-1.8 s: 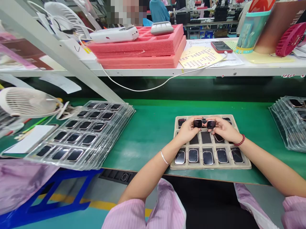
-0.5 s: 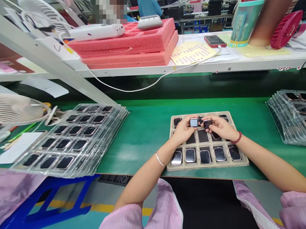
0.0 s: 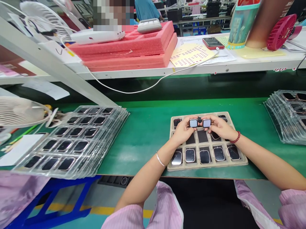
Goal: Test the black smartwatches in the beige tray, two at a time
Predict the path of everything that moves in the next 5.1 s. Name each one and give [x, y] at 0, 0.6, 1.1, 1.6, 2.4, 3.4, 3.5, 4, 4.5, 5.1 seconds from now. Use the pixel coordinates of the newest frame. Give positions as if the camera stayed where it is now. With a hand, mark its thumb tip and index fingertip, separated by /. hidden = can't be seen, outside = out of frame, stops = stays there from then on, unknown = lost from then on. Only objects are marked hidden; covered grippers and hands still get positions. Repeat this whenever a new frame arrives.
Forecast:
left hand: [194, 129]/[198, 118] [195, 128]/[199, 119] [195, 129]/[199, 120] [195, 128]/[199, 120] [195, 128]/[199, 120] [196, 127]/[198, 118] [196, 127]/[198, 118] [195, 128]/[198, 118] [197, 127]/[198, 119] [200, 125]/[199, 123]
right hand: [210, 128]/[200, 119] [208, 128]/[200, 121] [208, 128]/[201, 123] [208, 128]/[201, 123] [207, 127]/[201, 122] [209, 127]/[202, 120] [209, 127]/[202, 120] [209, 127]/[201, 120] [209, 128]/[201, 121] [206, 126]/[203, 125]

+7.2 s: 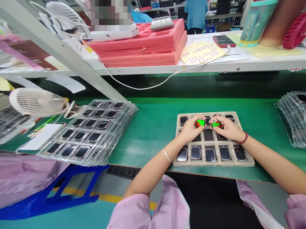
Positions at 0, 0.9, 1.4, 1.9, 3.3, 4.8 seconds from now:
black smartwatch: [201, 123] [202, 122] [201, 122] [200, 121] [197, 114] [204, 123]
black smartwatch: [216, 124] [216, 125] [215, 123] [214, 122] [220, 112] [215, 123]
left hand: [203, 127]/[205, 119] [203, 123]/[206, 116] [205, 127]/[206, 116] [203, 125]/[205, 117] [195, 110]/[205, 118] [203, 129]/[208, 119]
right hand: [213, 129]/[209, 124] [214, 124]/[210, 123] [214, 129]/[208, 120] [214, 128]/[207, 120] [226, 107]/[213, 116] [213, 128]/[210, 122]

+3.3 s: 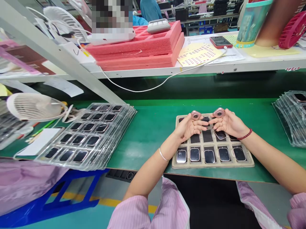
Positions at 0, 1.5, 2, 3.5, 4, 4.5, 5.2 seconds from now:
black smartwatch: [196, 115] [202, 123] [202, 124] [199, 120] outside [201, 125] [198, 124]
black smartwatch: [219, 113] [214, 123] [214, 124] [215, 124] [216, 122] hidden [211, 123]
left hand: [193, 111]/[203, 118] [202, 130]/[207, 119] [202, 129]/[206, 119] [201, 130]/[202, 116] outside [201, 133]/[204, 119] [201, 131]/[201, 121]
right hand: [224, 107]/[212, 116] [212, 129]/[208, 122] [212, 129]/[208, 123] [212, 129]/[208, 123] [219, 115]/[211, 115] unknown

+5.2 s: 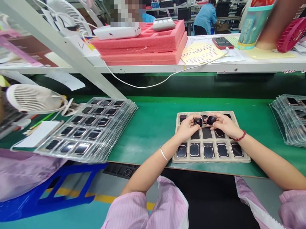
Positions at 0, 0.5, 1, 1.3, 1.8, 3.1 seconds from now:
black smartwatch: [198, 122] [193, 131] [188, 121] [200, 119] [199, 121] [203, 121]
black smartwatch: [211, 120] [225, 130] [235, 130] [212, 120] [211, 121] [209, 122]
left hand: [201, 128]/[201, 119] [191, 143]/[200, 124] [190, 115]/[194, 109] [205, 119]/[204, 116] [201, 126]/[203, 119] [206, 126]/[205, 114]
right hand: [210, 125]/[206, 117] [234, 146]/[218, 125] [227, 136]/[217, 121] [209, 121]/[204, 116] [212, 126]/[204, 119] [209, 127]/[205, 119]

